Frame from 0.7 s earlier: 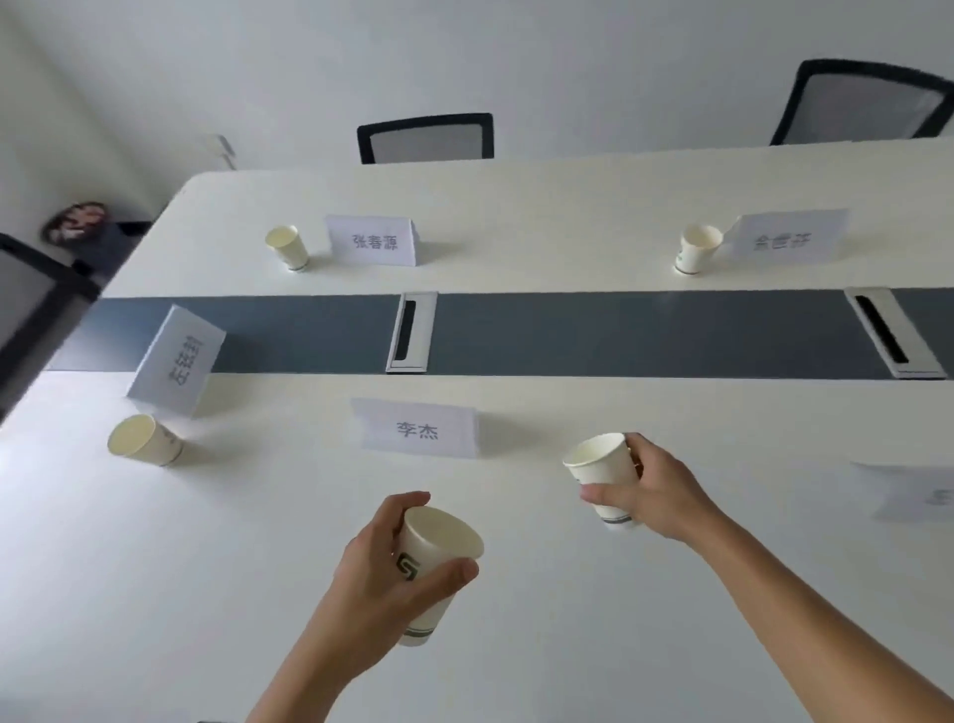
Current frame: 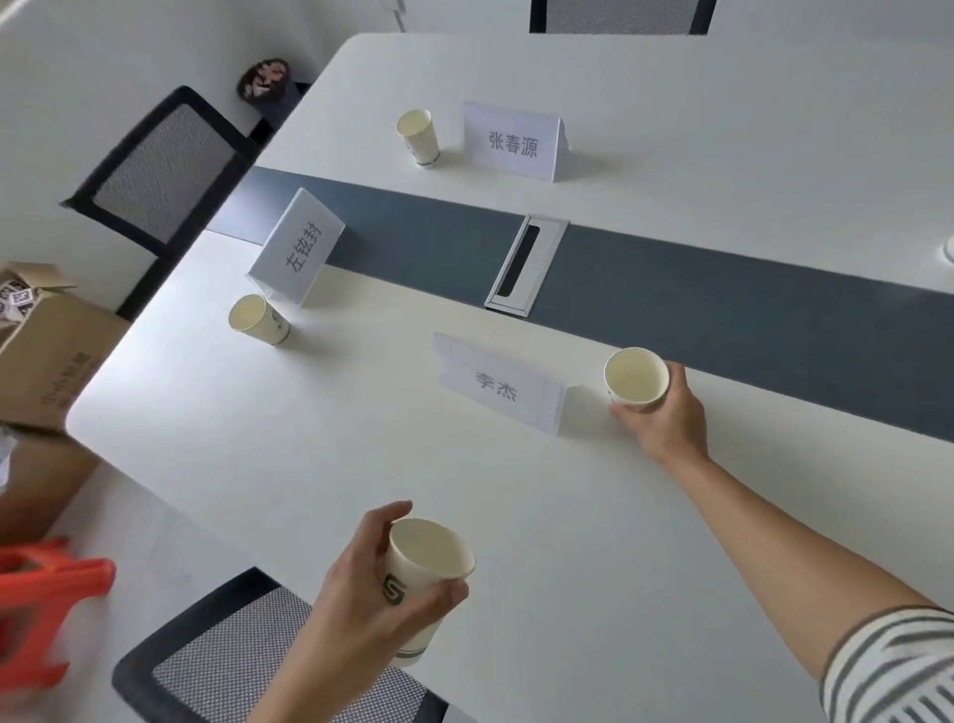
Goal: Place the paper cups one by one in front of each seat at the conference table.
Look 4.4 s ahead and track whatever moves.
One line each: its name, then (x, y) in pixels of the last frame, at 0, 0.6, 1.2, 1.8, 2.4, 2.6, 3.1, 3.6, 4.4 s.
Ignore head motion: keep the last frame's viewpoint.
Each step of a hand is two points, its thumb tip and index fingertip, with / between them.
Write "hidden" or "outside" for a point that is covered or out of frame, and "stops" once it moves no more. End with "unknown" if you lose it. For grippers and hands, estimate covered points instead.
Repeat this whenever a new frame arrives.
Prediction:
white paper cup with logo: (422, 584) outside hidden hidden hidden hidden hidden hidden outside
left hand: (468, 603)/(423, 510) outside/(506, 648) outside unknown
right hand: (609, 408)/(648, 369) outside/(570, 717) unknown

